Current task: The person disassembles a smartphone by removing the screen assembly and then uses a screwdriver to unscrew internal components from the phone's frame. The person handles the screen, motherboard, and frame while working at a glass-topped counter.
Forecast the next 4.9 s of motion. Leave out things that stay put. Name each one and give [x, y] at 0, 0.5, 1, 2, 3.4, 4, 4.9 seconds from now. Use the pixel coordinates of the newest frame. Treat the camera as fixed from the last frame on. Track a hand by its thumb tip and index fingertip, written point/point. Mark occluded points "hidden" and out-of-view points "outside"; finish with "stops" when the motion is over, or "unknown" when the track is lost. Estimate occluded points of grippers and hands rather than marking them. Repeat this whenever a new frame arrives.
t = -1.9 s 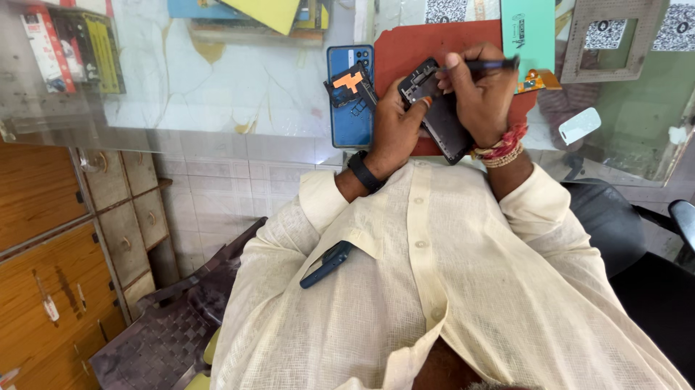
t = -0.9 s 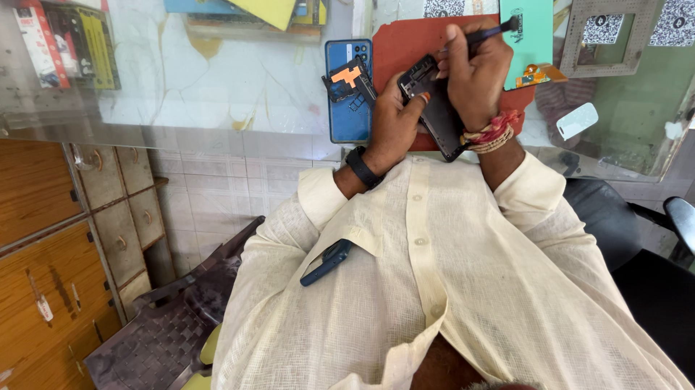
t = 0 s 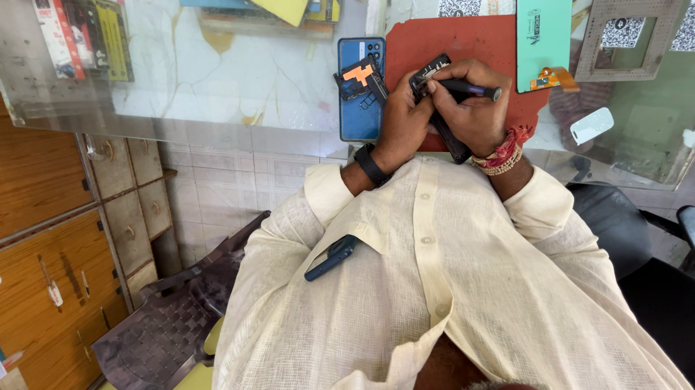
black smartphone frame: [444, 108] [446, 109] [446, 109] [444, 107] [469, 90] stops
black and purple screwdriver: [464, 88] [470, 82] [472, 79] [477, 65] [472, 100] [460, 107] [463, 103]
right hand: [432, 84]/[438, 76] [439, 75]/[445, 69] [441, 71]/[446, 67] [450, 57]/[458, 55] [447, 86]/[446, 69] [434, 101]/[440, 94] [434, 101]/[440, 95]

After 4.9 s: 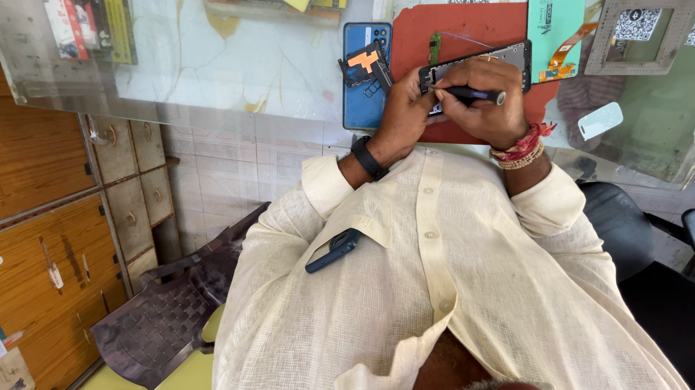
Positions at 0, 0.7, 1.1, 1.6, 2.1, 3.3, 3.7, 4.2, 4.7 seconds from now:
black smartphone frame: [476, 78] [476, 75] [478, 86] [468, 123] [468, 129] [483, 63] [483, 60] [483, 51] [478, 51]
black and purple screwdriver: [469, 94] [479, 91] [446, 90] [453, 85] [447, 96] [554, 82] [473, 94] [471, 95] [491, 89]
left hand: [440, 89]/[447, 76] [443, 87]/[448, 75] [444, 94]/[450, 79] [443, 104]/[451, 96] [441, 113]/[457, 104] [448, 82]/[450, 59] [441, 80]/[452, 67] [440, 83]/[451, 64] [437, 82]/[446, 67]
right hand: [439, 91]/[446, 85] [446, 77]/[454, 73] [437, 78]/[428, 69] [459, 89]/[450, 70] [463, 82]/[459, 70] [532, 65]/[530, 71] [453, 86]/[457, 75] [443, 85]/[448, 79] [460, 71]/[467, 67]

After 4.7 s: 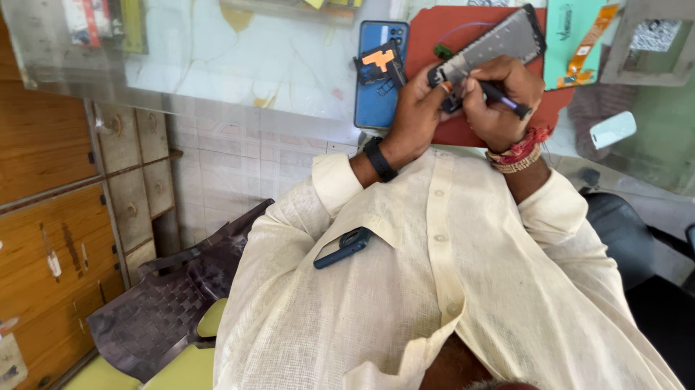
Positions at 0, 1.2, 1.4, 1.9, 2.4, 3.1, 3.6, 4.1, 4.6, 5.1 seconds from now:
black smartphone frame: [488, 56] [467, 82] stops
black and purple screwdriver: [498, 95] [543, 92] [543, 96] [546, 90] [532, 68] [549, 85] [546, 101] [533, 88] stops
left hand: [445, 86]/[454, 71] [440, 97]/[440, 78] stops
right hand: [468, 76]/[476, 72] [525, 66]/[540, 70] [526, 72]/[539, 76] [529, 65]/[534, 62] [530, 51]/[532, 44] [550, 50]/[555, 56] [538, 67]/[540, 48] [518, 66]/[530, 65] stops

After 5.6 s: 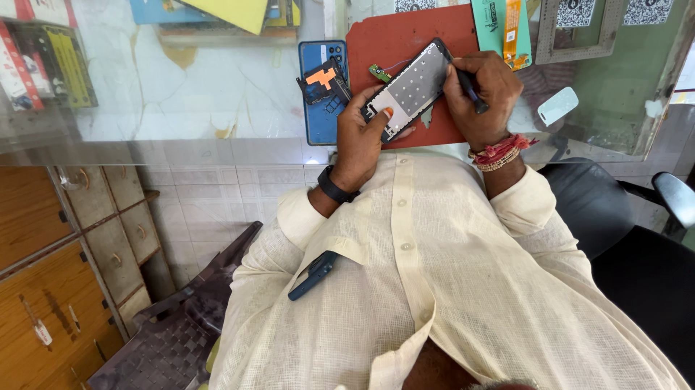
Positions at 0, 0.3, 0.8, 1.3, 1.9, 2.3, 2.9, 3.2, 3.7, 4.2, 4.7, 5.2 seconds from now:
black and purple screwdriver: [468, 87] [462, 77] [459, 79] [460, 76] [458, 76] [452, 83] [453, 92] [461, 80] [463, 75] [444, 95] [444, 91] [453, 78]
right hand: [449, 66]/[460, 64] [444, 61]/[453, 58] [439, 62]/[446, 59] [434, 63]/[440, 59] [429, 66]/[432, 64] [422, 71]/[426, 68] [421, 78]/[425, 78] [440, 66]/[448, 65] [441, 60]/[449, 58] [423, 76]/[428, 72] [415, 79]/[421, 76] [417, 77]/[426, 77]

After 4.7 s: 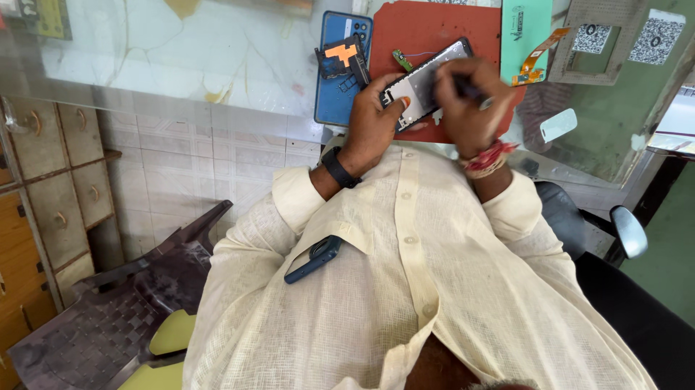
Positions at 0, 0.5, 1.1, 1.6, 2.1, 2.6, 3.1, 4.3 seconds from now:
black and purple screwdriver: [468, 88] [477, 77] [479, 78] [444, 95] [454, 82] [493, 59] [470, 78] [491, 67]
right hand: [442, 70]/[448, 68] [441, 69]/[450, 70] [436, 72]/[444, 71] [422, 77]/[430, 78] [421, 75]/[432, 74] [452, 53]/[459, 54] [441, 67]/[457, 67] [457, 54]/[463, 54]

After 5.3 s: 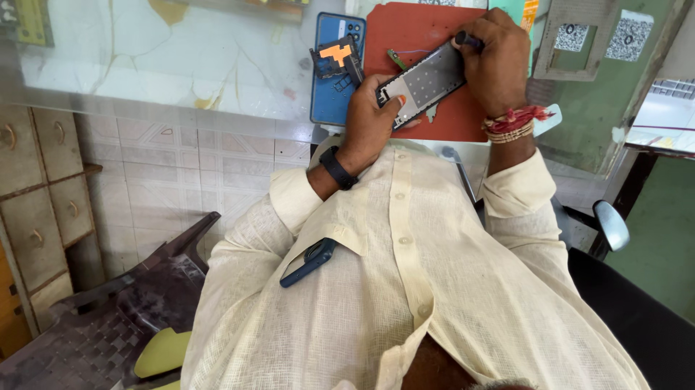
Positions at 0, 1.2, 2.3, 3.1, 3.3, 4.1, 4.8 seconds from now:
black and purple screwdriver: [470, 42] [454, 93] [442, 96] [446, 92] [447, 92] [419, 108] [422, 101]
right hand: [467, 43]/[462, 32] [460, 72]/[463, 38] [419, 83]/[423, 77] [420, 79]/[427, 77] [422, 79]/[429, 77] [391, 98]/[396, 91] [392, 96]/[397, 89]

